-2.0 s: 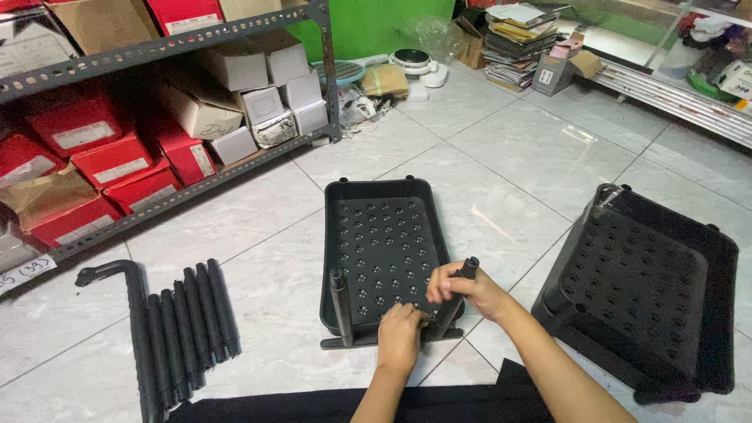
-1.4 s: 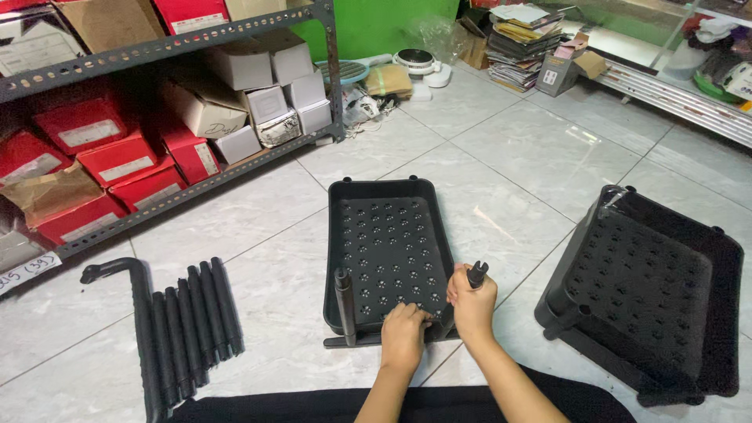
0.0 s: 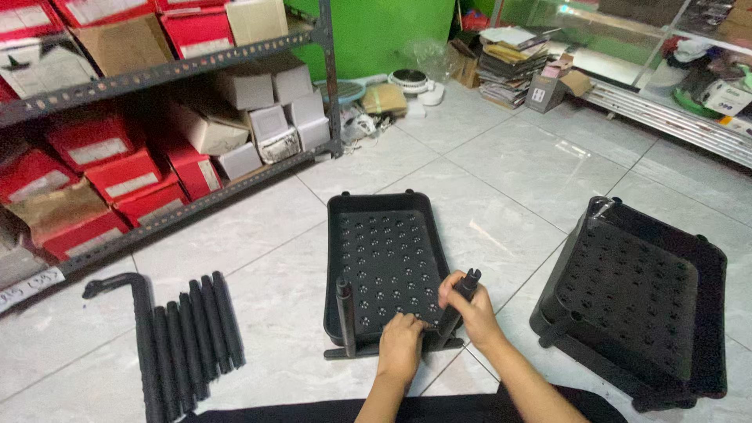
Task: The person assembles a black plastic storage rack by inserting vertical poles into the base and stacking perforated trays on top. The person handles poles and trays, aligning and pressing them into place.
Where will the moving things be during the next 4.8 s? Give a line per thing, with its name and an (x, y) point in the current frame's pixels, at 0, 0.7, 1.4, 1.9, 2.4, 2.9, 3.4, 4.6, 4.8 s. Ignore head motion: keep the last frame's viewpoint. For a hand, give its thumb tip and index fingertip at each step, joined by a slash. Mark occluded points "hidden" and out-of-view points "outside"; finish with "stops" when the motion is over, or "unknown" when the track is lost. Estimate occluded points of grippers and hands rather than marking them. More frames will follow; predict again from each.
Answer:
black perforated tray: (385, 268) (385, 263) (385, 263) (387, 264) (397, 265) (400, 262) (397, 268) (386, 271) (385, 269)
black plastic pole: (456, 305) (317, 173) stops
left hand: (419, 332)/(426, 326) (416, 349)/(421, 325) (379, 342)/(379, 324) (430, 340)/(431, 308) (393, 356)/(411, 331) (396, 335)/(403, 311) (398, 328)/(414, 306) (449, 336)/(456, 326) (449, 342)/(451, 334)
right hand: (443, 289)/(445, 295) (448, 339)/(444, 317) (407, 353)/(412, 339) (440, 310)/(433, 302) (421, 327)/(421, 315) (425, 316)/(425, 293) (439, 306)/(447, 300) (473, 347)/(469, 327) (468, 342)/(469, 330)

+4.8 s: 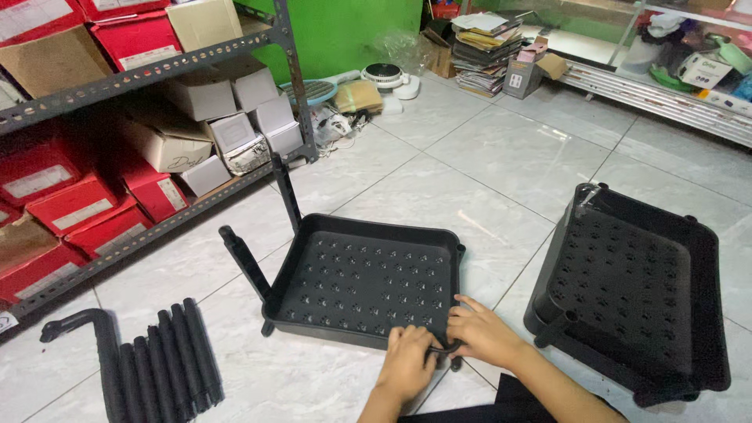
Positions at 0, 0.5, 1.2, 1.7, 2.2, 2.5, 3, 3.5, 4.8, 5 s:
black perforated tray: (365, 282) (372, 271) (374, 275) (390, 274) (390, 273) (394, 278) (394, 278) (394, 278) (389, 272) (385, 269)
black plastic pole: (203, 350) (203, 350) (203, 350) (203, 350) (203, 350) (203, 350) (203, 350) (209, 355) (368, 293) (390, 291)
left hand: (435, 359)/(436, 351) (401, 377)/(384, 364) (382, 376)/(393, 367) (367, 376)/(372, 368) (341, 371)/(348, 348) (252, 371)/(252, 350) (196, 397)/(185, 371) (205, 392)/(191, 368) (371, 402)/(357, 339) (377, 387)/(375, 345)
right hand: (454, 357)/(454, 344) (407, 372)/(406, 341) (407, 381)/(409, 349) (390, 388)/(400, 349) (372, 378)/(376, 347) (282, 395)/(286, 363) (215, 374)/(228, 353) (213, 369)/(225, 350) (365, 325)/(374, 300) (384, 320)/(389, 297)

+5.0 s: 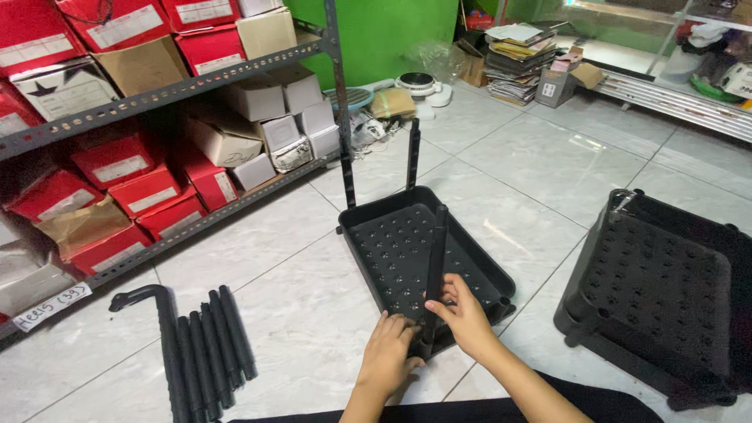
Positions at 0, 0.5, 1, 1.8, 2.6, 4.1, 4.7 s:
black plastic pole: (435, 276) (442, 286) (431, 313) (428, 311) (426, 313) (428, 313) (431, 317)
left hand: (421, 366)/(418, 327) (407, 342)/(418, 338) (409, 344)/(416, 339) (409, 345)/(416, 343) (405, 346)/(415, 343) (408, 347)/(417, 343) (411, 346)/(418, 345)
right hand: (428, 303)/(433, 282) (435, 315)/(436, 294) (434, 338)/(435, 310) (435, 315)/(428, 316) (422, 308)/(435, 312) (414, 303)/(433, 309) (419, 312)/(438, 316)

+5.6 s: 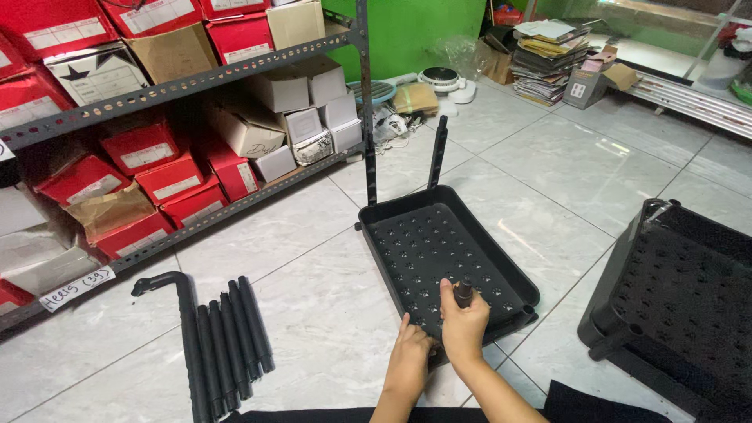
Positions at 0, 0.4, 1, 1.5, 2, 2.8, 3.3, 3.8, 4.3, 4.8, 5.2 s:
black perforated tray: (447, 264) (444, 264) (445, 264) (437, 266) (436, 269) (426, 267) stops
black plastic pole: (455, 317) (453, 318) (452, 319) (359, 287) stops
left hand: (426, 349)/(434, 348) (425, 346)/(433, 345) (449, 360)/(437, 340) (488, 334)/(493, 309) (460, 342)/(471, 323) (426, 339)/(428, 330) (444, 343)/(448, 339) (436, 351)/(435, 333) (269, 336)/(267, 322) (254, 346)/(247, 326) (258, 350)/(245, 330)
right hand: (443, 283)/(446, 304) (436, 289)/(449, 309) (455, 331)/(457, 293) (509, 333)/(507, 301) (493, 330)/(497, 321) (456, 356)/(456, 336) (471, 355)/(477, 342) (452, 361)/(452, 326) (304, 352)/(306, 331) (265, 335)/(277, 316) (270, 340)/(277, 318)

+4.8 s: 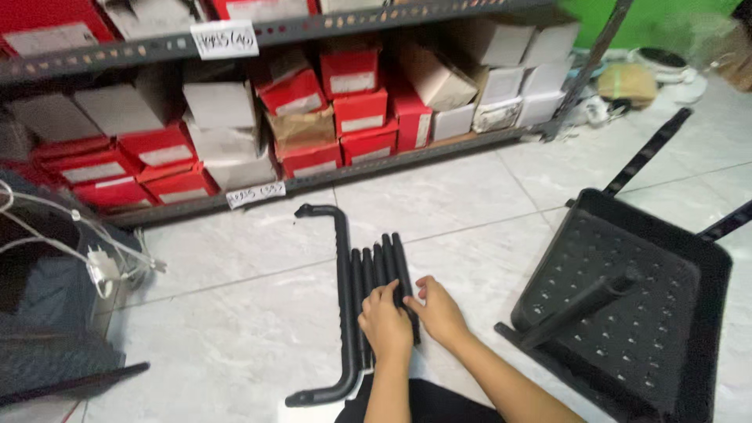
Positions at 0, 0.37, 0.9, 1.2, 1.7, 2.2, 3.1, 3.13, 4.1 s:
black perforated tray: (623, 305) (623, 305) (623, 305) (623, 305) (614, 296) (600, 289) stops
black plastic pole: (404, 282) (405, 284) (457, 288) (574, 320) outside (732, 387) (686, 390) (686, 390) (740, 408)
left hand: (399, 308)/(396, 284) (400, 312)/(390, 287) (450, 318)/(446, 288) (553, 367)/(552, 328) outside/(668, 389) (637, 421)/(640, 397) outside/(637, 392) stops
right hand: (407, 299)/(420, 284) (405, 303)/(415, 284) (445, 312)/(454, 290) (546, 352)/(559, 320) (700, 398)/(727, 380) (682, 400)/(700, 370) (664, 411)/(657, 377) (662, 410)/(658, 375) (733, 404)/(718, 386)

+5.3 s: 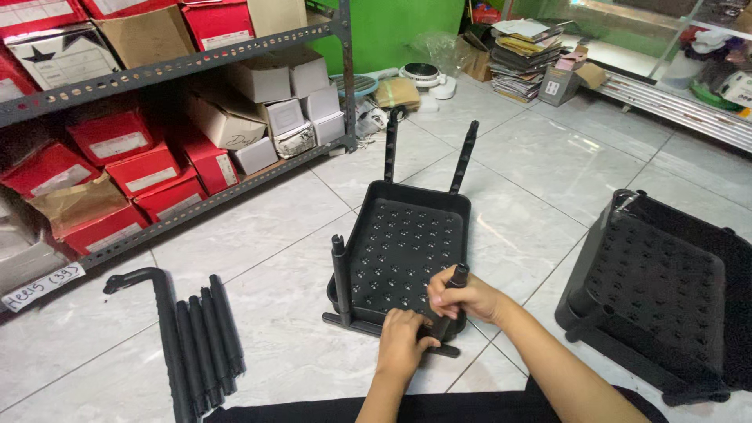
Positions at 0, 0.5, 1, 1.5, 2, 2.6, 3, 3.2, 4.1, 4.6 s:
right hand: (437, 300)/(452, 301) (434, 273)/(441, 292) (434, 296)/(456, 300) (432, 282)/(440, 297) (427, 290)/(445, 299) (432, 275)/(438, 295) (433, 274)/(438, 294) (428, 288)/(446, 299) (432, 275)/(441, 295) (433, 274)/(440, 293)

